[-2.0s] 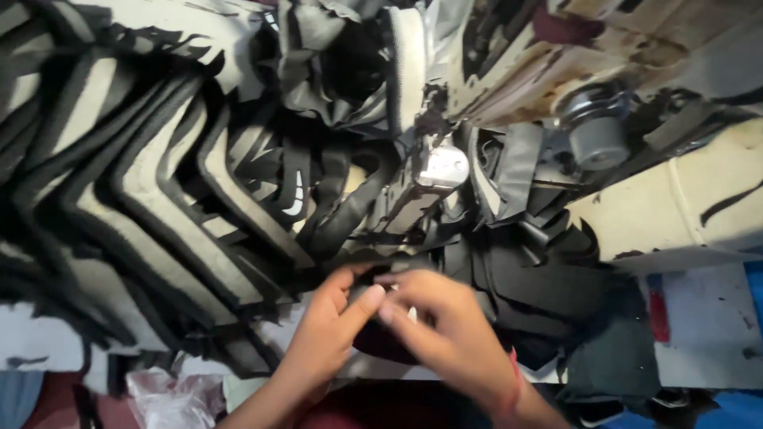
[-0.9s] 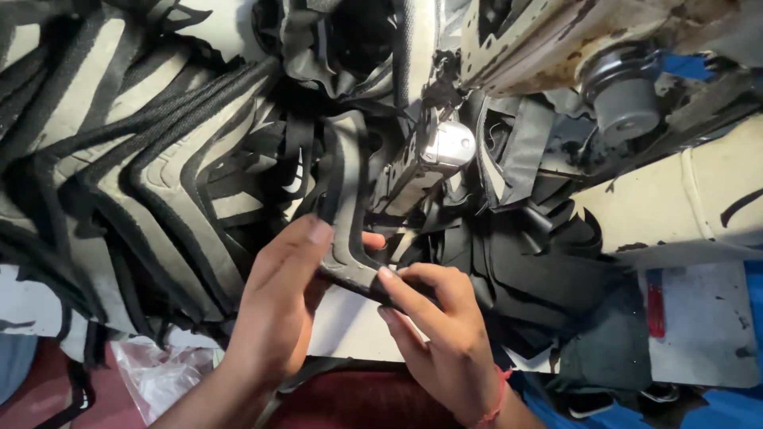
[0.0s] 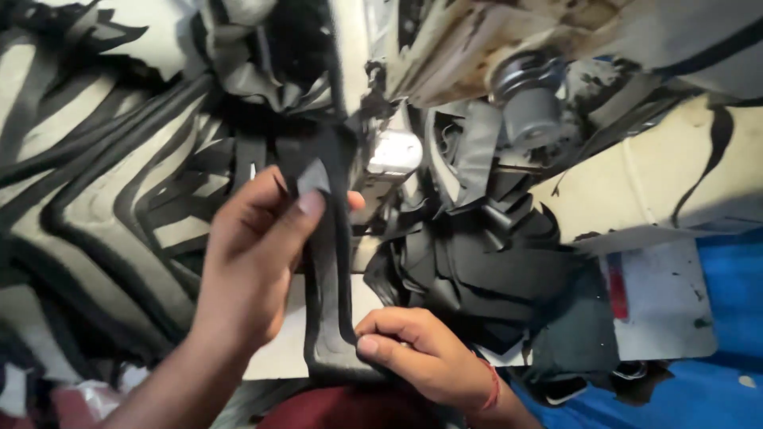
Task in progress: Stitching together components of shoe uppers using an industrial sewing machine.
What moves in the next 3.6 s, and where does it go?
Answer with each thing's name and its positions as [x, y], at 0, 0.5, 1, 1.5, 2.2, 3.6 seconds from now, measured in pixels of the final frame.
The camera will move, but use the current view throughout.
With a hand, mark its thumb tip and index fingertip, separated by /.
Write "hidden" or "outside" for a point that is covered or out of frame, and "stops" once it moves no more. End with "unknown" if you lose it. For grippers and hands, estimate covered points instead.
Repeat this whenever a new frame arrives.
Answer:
grey and black L-shaped shoe panel: [330, 298] [367, 300] [361, 288] [363, 269] [374, 178] [362, 43]
left hand: [316, 205]/[332, 192] [366, 214]/[364, 166] [359, 194]/[361, 173] [369, 190]/[352, 137] [362, 200]/[360, 180] [336, 161]/[341, 136]
right hand: [367, 349]/[360, 357] [404, 367]/[404, 380] [394, 350]/[386, 359] [390, 325]/[378, 336] [413, 205]/[403, 218] [425, 197]/[410, 192]

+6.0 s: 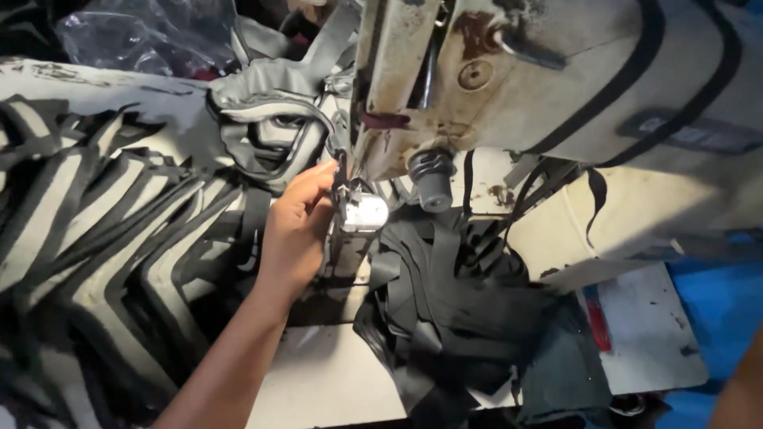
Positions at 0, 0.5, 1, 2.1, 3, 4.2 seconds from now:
red-handled thread snips: [597, 319] [597, 319] hidden [363, 305] [388, 353] [436, 320]
left hand: [337, 200]/[349, 191] [331, 200]/[350, 197] [334, 192]/[344, 177] [334, 237]/[322, 222] [332, 213]/[331, 208] [350, 287]/[352, 287]

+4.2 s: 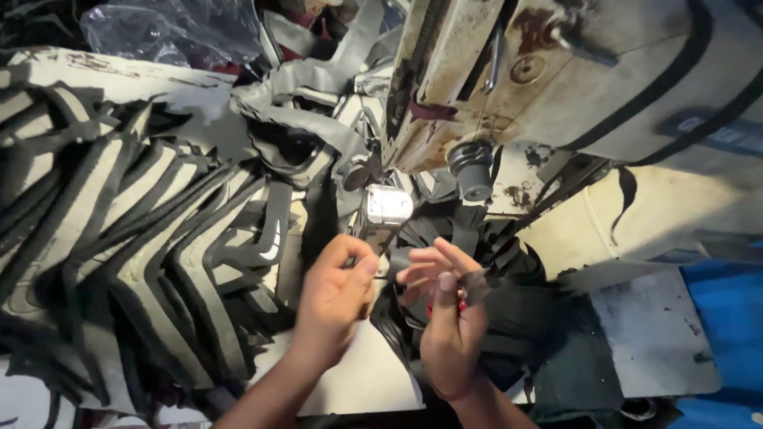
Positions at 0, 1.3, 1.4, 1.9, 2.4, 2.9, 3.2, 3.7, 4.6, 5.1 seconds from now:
red-handled thread snips: [460, 300] [391, 342] [380, 325] [460, 287] [387, 311] [418, 244] [403, 212] [404, 207] [404, 209] [403, 215]
left hand: [372, 266]/[374, 266] [352, 365]/[358, 356] [353, 365]/[354, 359] outside [384, 298]/[388, 269] [360, 192]/[357, 183] [368, 194]/[363, 181] [370, 194]/[366, 179] [371, 192]/[367, 177] [378, 196]/[373, 181]
right hand: [442, 278]/[438, 243] [383, 367]/[378, 331] [378, 341]/[362, 290] [436, 290]/[430, 287] [386, 302]/[390, 286] [414, 228]/[393, 219] [397, 203]/[379, 194] [389, 200]/[375, 191] [386, 199]/[373, 190] [377, 201]/[372, 193]

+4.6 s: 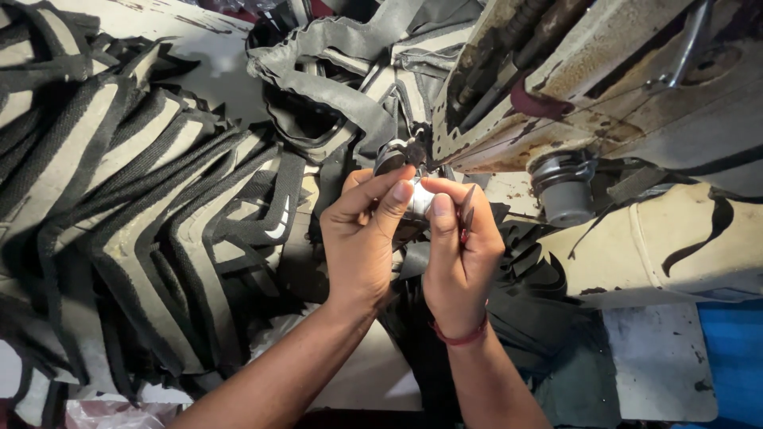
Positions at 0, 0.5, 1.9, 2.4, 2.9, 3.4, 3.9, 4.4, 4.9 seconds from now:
red-handled thread snips: [466, 214] [459, 219] hidden [623, 358] stops
grey and black L-shaped shoe panel: [188, 232] [188, 232] [188, 232] [188, 232] [190, 240] [317, 281] [335, 269] [342, 337] [387, 349]
black fabric lining strip: hidden hidden hidden [418, 356] outside hidden hidden hidden hidden
left hand: [418, 183]/[412, 164] [423, 188]/[417, 169] [359, 172]/[344, 139] [389, 389]/[397, 334] outside [299, 277]/[344, 271] [322, 308]/[348, 281] [332, 238]/[344, 234] [400, 243]/[402, 207]
right hand: [436, 196]/[419, 181] [420, 194]/[417, 184] [592, 322]/[603, 312] [442, 342]/[437, 329] [230, 319]/[224, 273] [364, 356]/[350, 322] [358, 335]/[359, 289] [380, 374]/[371, 381] [409, 397]/[400, 401]

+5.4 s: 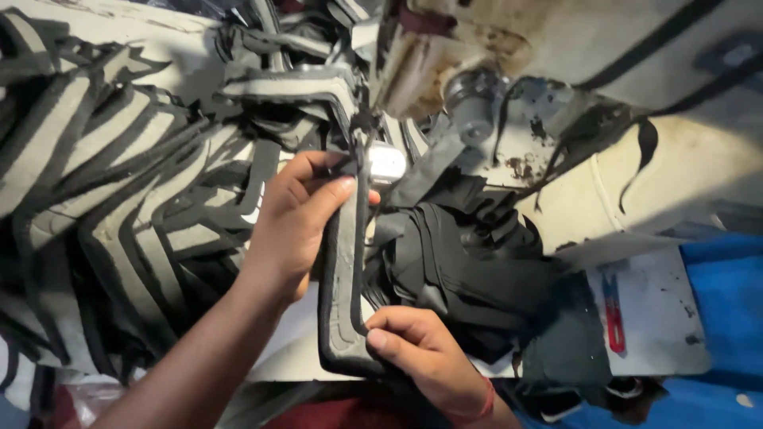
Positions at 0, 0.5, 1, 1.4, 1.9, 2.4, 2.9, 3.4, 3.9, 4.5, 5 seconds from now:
grey and black L-shaped shoe panel: [346, 298] [346, 292] [350, 251] [361, 205] [351, 193] [352, 149] [351, 93] stops
grey and black L-shaped shoe panel: [105, 229] [105, 229] [105, 229] [105, 229] [105, 229] [105, 229] [105, 229] [105, 229] [105, 229] [123, 241] [256, 250]
black fabric lining strip: hidden hidden hidden hidden hidden hidden hidden [450, 286] [360, 321] [303, 340] hidden
left hand: [345, 186]/[351, 169] [353, 194]/[355, 182] [341, 231]/[355, 217] [347, 217]/[338, 209] [339, 187]/[339, 192] [334, 194]/[341, 182] [341, 173]/[341, 152] [399, 336]/[407, 321] [363, 360]/[356, 308] [272, 329]/[298, 316] [264, 273]/[290, 265]
right hand: [374, 340]/[359, 347] [381, 341]/[366, 345] [386, 284]/[374, 298] [388, 215]/[380, 228] [367, 199]/[355, 211] [370, 198]/[355, 218] [345, 307]/[342, 300] [453, 278]/[454, 270] [381, 314]/[380, 313] [252, 202]/[258, 181] [287, 318]/[272, 298]

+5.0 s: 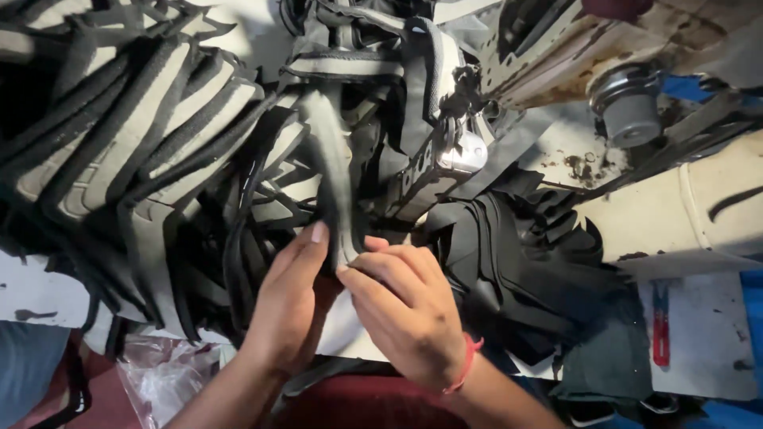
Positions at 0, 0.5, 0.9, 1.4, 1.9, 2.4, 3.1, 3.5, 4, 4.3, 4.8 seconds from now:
grey and black L-shaped shoe panel: [341, 220] [340, 229] [349, 232] [358, 221] [397, 296] [432, 288] [439, 236] [465, 171] [452, 160] [448, 153] [463, 63]
left hand: [323, 244]/[348, 238] [330, 250]/[361, 235] [335, 258]/[358, 229] [340, 250]/[344, 205] [382, 194]/[392, 174] [428, 188]/[422, 155] [427, 202]/[432, 190] [423, 207]/[420, 199] [424, 140]/[432, 134] [404, 210]/[410, 198] [416, 132]/[417, 128]
right hand: [352, 294]/[342, 272] [392, 289]/[389, 266] [396, 291]/[390, 277] [379, 283]/[374, 274] [417, 343]/[410, 353] [442, 347]/[440, 361] [461, 285]/[442, 297] [479, 205]/[466, 221] [447, 182]/[435, 193] [456, 184]/[438, 194] [459, 175]/[431, 187]

